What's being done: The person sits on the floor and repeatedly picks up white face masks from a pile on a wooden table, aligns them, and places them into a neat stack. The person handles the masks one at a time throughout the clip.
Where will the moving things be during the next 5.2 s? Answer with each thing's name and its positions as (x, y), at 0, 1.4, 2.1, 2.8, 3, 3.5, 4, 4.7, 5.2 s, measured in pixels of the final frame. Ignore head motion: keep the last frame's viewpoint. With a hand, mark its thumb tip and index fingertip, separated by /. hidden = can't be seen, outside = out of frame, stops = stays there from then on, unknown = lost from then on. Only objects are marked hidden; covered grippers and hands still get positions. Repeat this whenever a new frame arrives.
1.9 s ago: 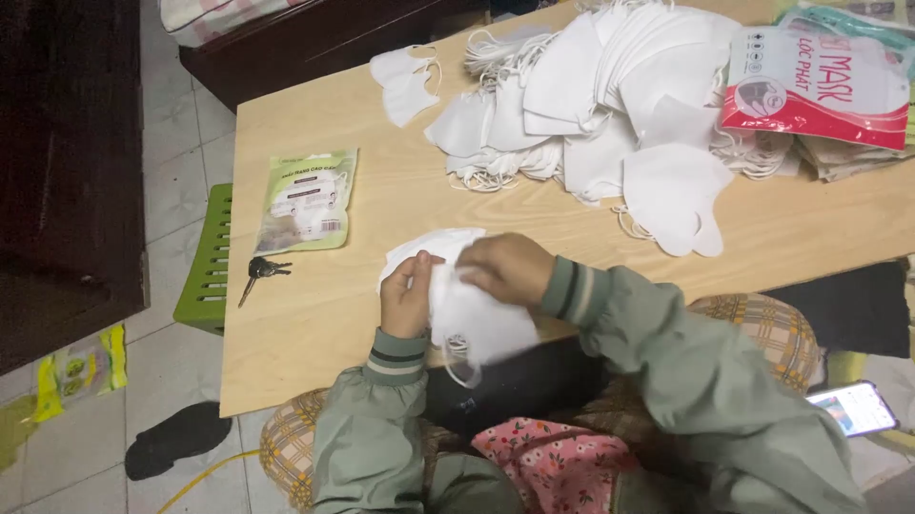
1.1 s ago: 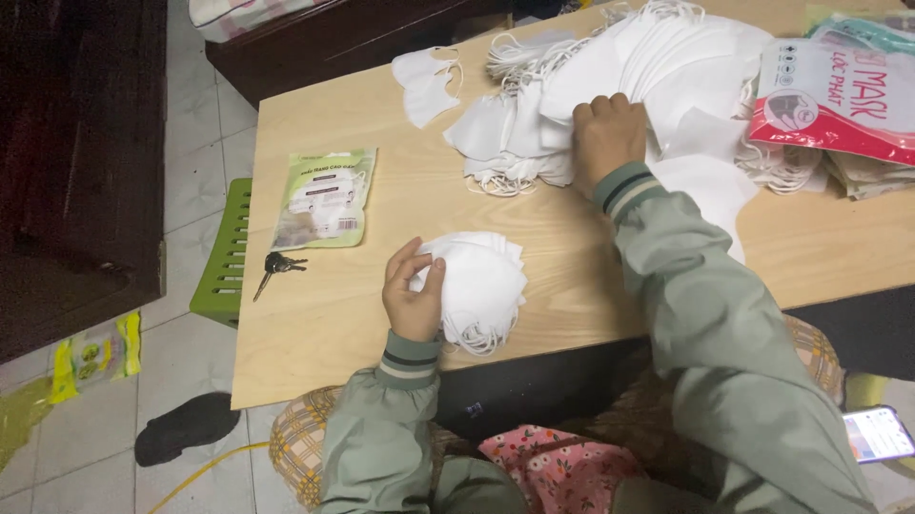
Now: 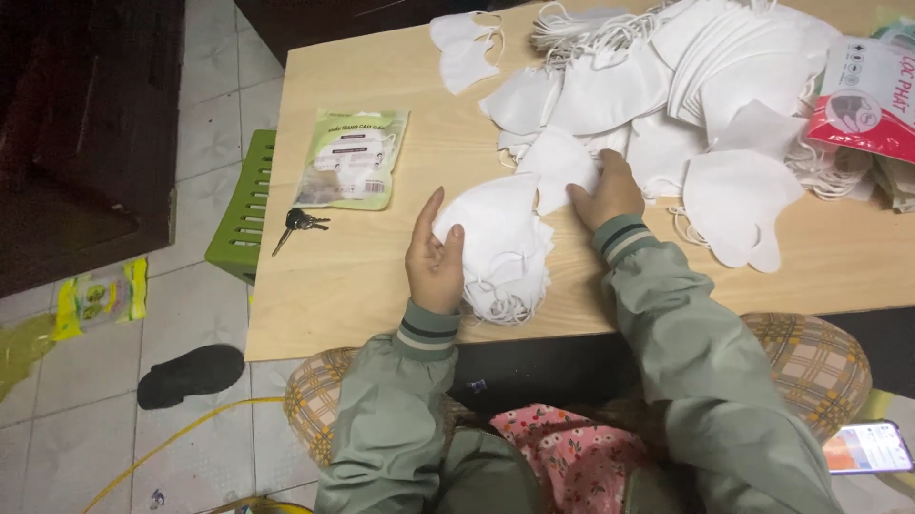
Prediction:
stack of white face masks: (500, 254) (388, 210) (577, 199) (567, 202) stops
stack of white face masks: hidden (508, 246) (502, 270) (500, 281) (498, 280) (500, 283) (501, 285) (511, 283) (520, 292)
white face mask: hidden hidden hidden (605, 194) (605, 196) (507, 279) (504, 284) hidden hidden
white face mask: hidden hidden hidden hidden hidden hidden (605, 198) (516, 281) (520, 282)
left hand: (447, 230)/(429, 193) (348, 209)/(350, 203) (475, 262)/(457, 238) (472, 276)/(476, 265) (470, 277)/(474, 264) (461, 268)/(471, 269) (460, 280)/(458, 274) (483, 283)/(482, 273) (488, 288)/(494, 275)
right hand: (577, 184)/(607, 153) (496, 282)/(474, 253) (601, 245)/(603, 218) (608, 226)/(601, 211) (617, 224)/(604, 211) (519, 296)/(514, 286) (592, 242)/(599, 222) (536, 303)/(529, 292) (604, 222)/(601, 213)

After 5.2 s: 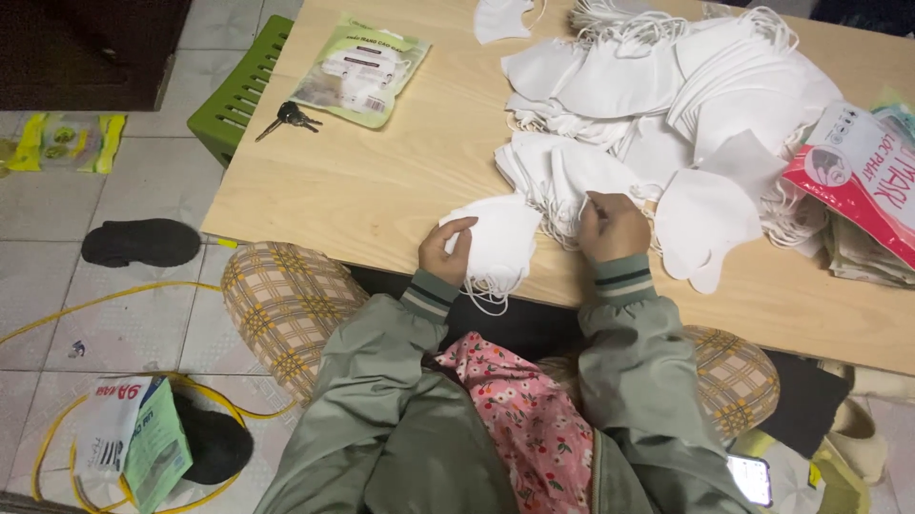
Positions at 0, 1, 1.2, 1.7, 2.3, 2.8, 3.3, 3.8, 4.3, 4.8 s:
white face mask: (593, 178) (486, 227) hidden hidden hidden hidden hidden hidden hidden hidden
white face mask: hidden (594, 174) (531, 190) (486, 226) hidden hidden hidden hidden hidden hidden
white face mask: hidden hidden hidden (591, 180) (527, 198) (488, 228) hidden hidden hidden hidden
white face mask: hidden hidden hidden hidden hidden (587, 181) (535, 199) (489, 227) hidden hidden
white face mask: hidden hidden hidden hidden hidden hidden hidden (583, 181) (552, 178) (493, 224)
left hand: (465, 230)/(474, 219) (449, 229)/(438, 193) (460, 225)/(465, 211) (456, 226)/(440, 192) (459, 218)/(470, 220) (460, 227)/(446, 194) (461, 221)/(469, 217) (460, 227)/(451, 198) (462, 223)/(471, 218) (462, 228)/(463, 218)
right hand: (590, 203)/(590, 195) (584, 200)/(581, 193) (534, 226)/(531, 222) (569, 221)/(585, 201) (524, 239)/(525, 231) (565, 222)/(575, 206) (529, 234)/(528, 231) (573, 213)/(585, 195) (568, 211)/(563, 208) (573, 198)/(579, 187)

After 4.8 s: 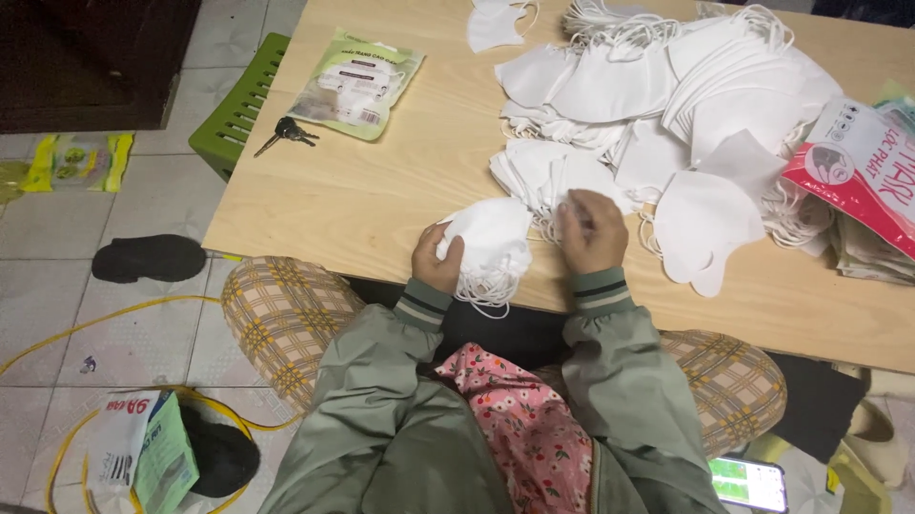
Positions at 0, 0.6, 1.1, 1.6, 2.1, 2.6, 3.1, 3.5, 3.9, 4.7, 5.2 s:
white face mask: hidden (533, 193) (489, 234) hidden hidden hidden hidden hidden hidden hidden hidden
white face mask: hidden hidden (580, 188) (522, 209) (490, 237) hidden hidden hidden hidden hidden hidden
white face mask: hidden hidden hidden hidden hidden (577, 187) (492, 226) (492, 231) hidden hidden hidden
white face mask: hidden hidden hidden hidden hidden hidden hidden (583, 190) (572, 193) (493, 233) hidden
white face mask: hidden hidden hidden hidden hidden hidden hidden hidden hidden (572, 181) (483, 233)
left hand: (456, 236)/(457, 227) (453, 230)/(471, 233) (460, 238)/(451, 214) (453, 230)/(467, 229) (464, 234)/(465, 237) (461, 232)/(451, 254) (447, 230)/(460, 228) (462, 237)/(453, 223) (461, 236)/(466, 227) stops
right hand: (565, 204)/(572, 192) (538, 226)/(534, 224) (545, 218)/(565, 202) (530, 235)/(528, 232) (531, 230)/(532, 221) (585, 207)/(585, 203) (482, 263)/(478, 254) (564, 231)/(582, 202) (558, 234)/(548, 213) (591, 211)/(588, 198) (522, 240)/(509, 240)

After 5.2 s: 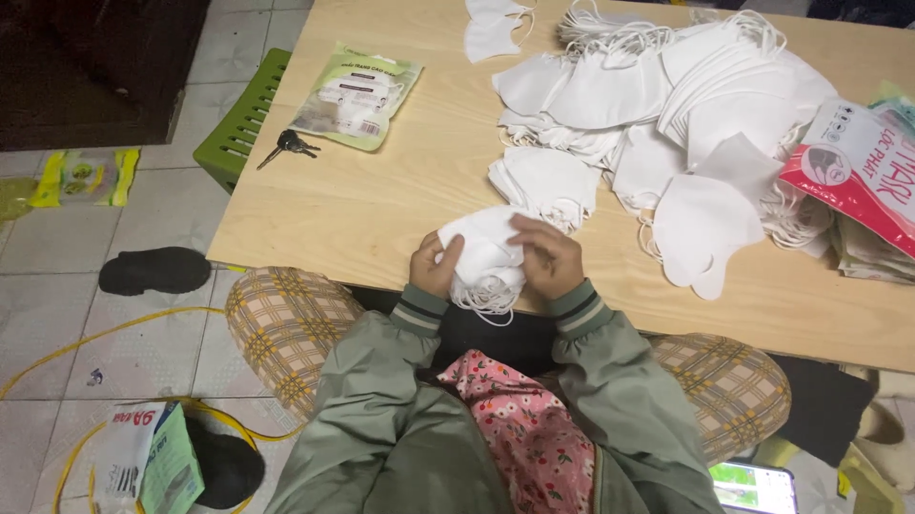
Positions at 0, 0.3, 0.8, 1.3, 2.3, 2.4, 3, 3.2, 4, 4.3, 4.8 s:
stack of white face masks: (485, 260) (490, 257) (494, 256) (494, 254) (490, 255) (463, 244) (443, 226) (448, 233) (449, 232) (444, 231) (455, 231)
white face mask: hidden (551, 178) (546, 188) (493, 236) hidden hidden hidden hidden hidden hidden hidden
white face mask: hidden hidden hidden (556, 178) (482, 230) (456, 224) (457, 209) hidden hidden hidden hidden
white face mask: hidden hidden hidden hidden hidden hidden (552, 186) (484, 222) (466, 227) hidden hidden
white face mask: hidden hidden hidden hidden hidden hidden hidden hidden (557, 175) (501, 203) (473, 231)
left hand: (462, 238)/(461, 233) (465, 240)/(463, 233) (463, 242)/(467, 230) (462, 242)/(457, 227) (458, 238)/(453, 231) (437, 234)/(432, 228) (445, 215)/(439, 199) (447, 210)/(449, 203) (446, 224)/(453, 206) (442, 204)/(455, 212) (446, 226)/(440, 199)
right hand: (522, 244)/(509, 244) (535, 210)/(545, 192) (561, 213)/(560, 209) (551, 211)/(560, 195) (537, 220)/(537, 213) (536, 216)/(549, 197) (551, 215)/(552, 205) (498, 248)/(494, 240) (564, 195)/(561, 190) (501, 236)/(493, 234) (525, 208)/(530, 199)

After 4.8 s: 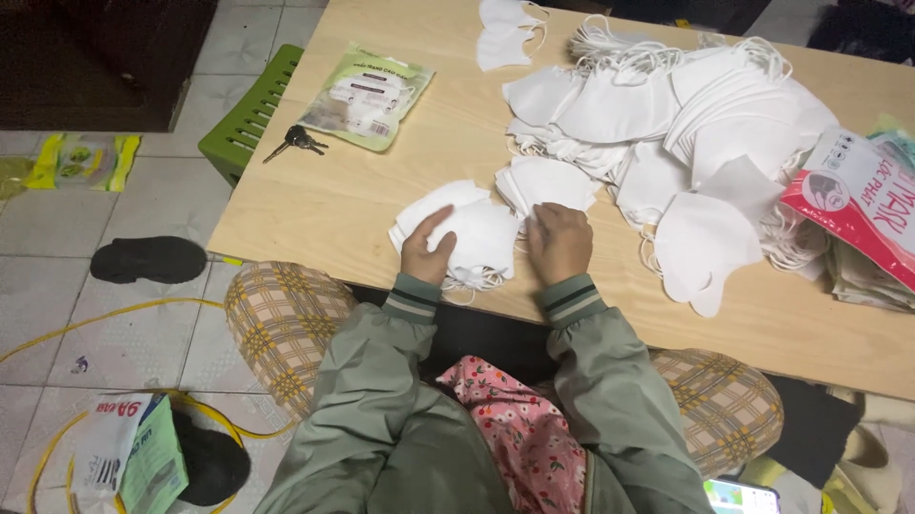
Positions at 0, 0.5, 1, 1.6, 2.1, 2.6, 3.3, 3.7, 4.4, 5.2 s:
white face mask: (555, 186) (552, 186) (481, 237) (480, 239) hidden hidden hidden hidden hidden hidden
white face mask: hidden hidden hidden (550, 184) (544, 187) (483, 232) hidden hidden hidden hidden
white face mask: hidden hidden hidden hidden hidden hidden (504, 196) (481, 226) hidden hidden
left hand: (452, 231)/(448, 204) (452, 234)/(456, 220) (452, 231)/(453, 224) (452, 234)/(458, 221) (453, 232)/(458, 222) (454, 233)/(454, 226) (452, 231)/(451, 214) (455, 234)/(445, 216) (453, 233)/(438, 201) (453, 233)/(447, 209)
right hand: (531, 217)/(535, 208) (543, 214)/(543, 211) (496, 241)/(494, 233) (518, 229)/(537, 206) (546, 214)/(543, 209) (521, 236)/(528, 219) (512, 244)/(510, 220) (537, 232)/(536, 217) (580, 245)/(580, 238) (572, 218)/(572, 214)

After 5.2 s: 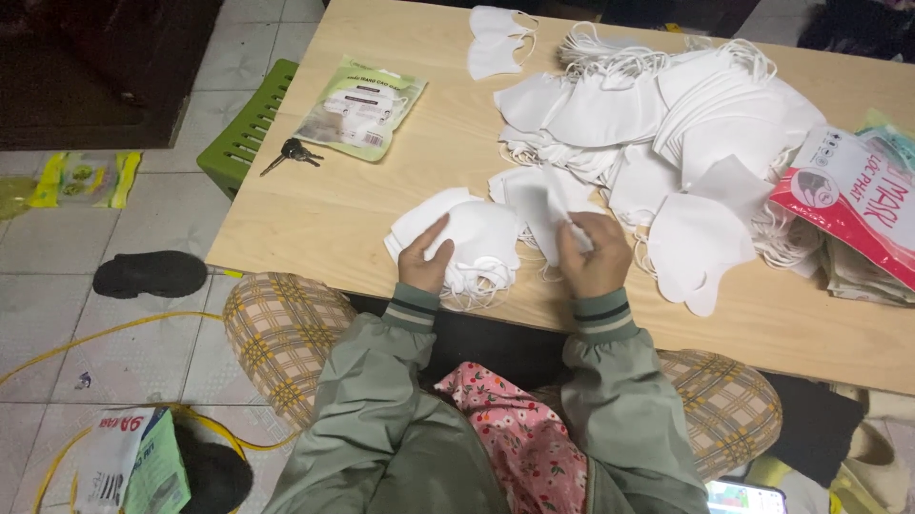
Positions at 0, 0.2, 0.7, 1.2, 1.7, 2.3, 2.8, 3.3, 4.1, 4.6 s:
white face mask: (560, 207) (486, 231) (463, 221) hidden hidden hidden hidden hidden hidden hidden
white face mask: hidden (568, 226) (560, 226) (547, 218) (475, 243) (464, 239) hidden hidden hidden hidden
white face mask: hidden hidden hidden hidden hidden (540, 199) (467, 242) hidden hidden hidden
white face mask: hidden hidden hidden hidden hidden hidden hidden (543, 197) (462, 244) hidden
left hand: (450, 242)/(443, 218) (450, 240)/(452, 226) (429, 230)/(425, 223) (437, 230)/(437, 223) (456, 245)/(445, 222) (434, 239)/(440, 222) (441, 234)/(438, 228) (438, 240)/(439, 222) (432, 243)/(416, 208) (431, 231)/(433, 223)
right hand: (566, 224)/(566, 219) (517, 248)/(517, 240) (533, 256)/(557, 227) (577, 225)/(574, 211) (508, 260)/(501, 241) (570, 217)/(569, 208) (531, 234)/(527, 224) (568, 218)/(568, 213) (546, 225)/(551, 210) (548, 225)/(547, 218)

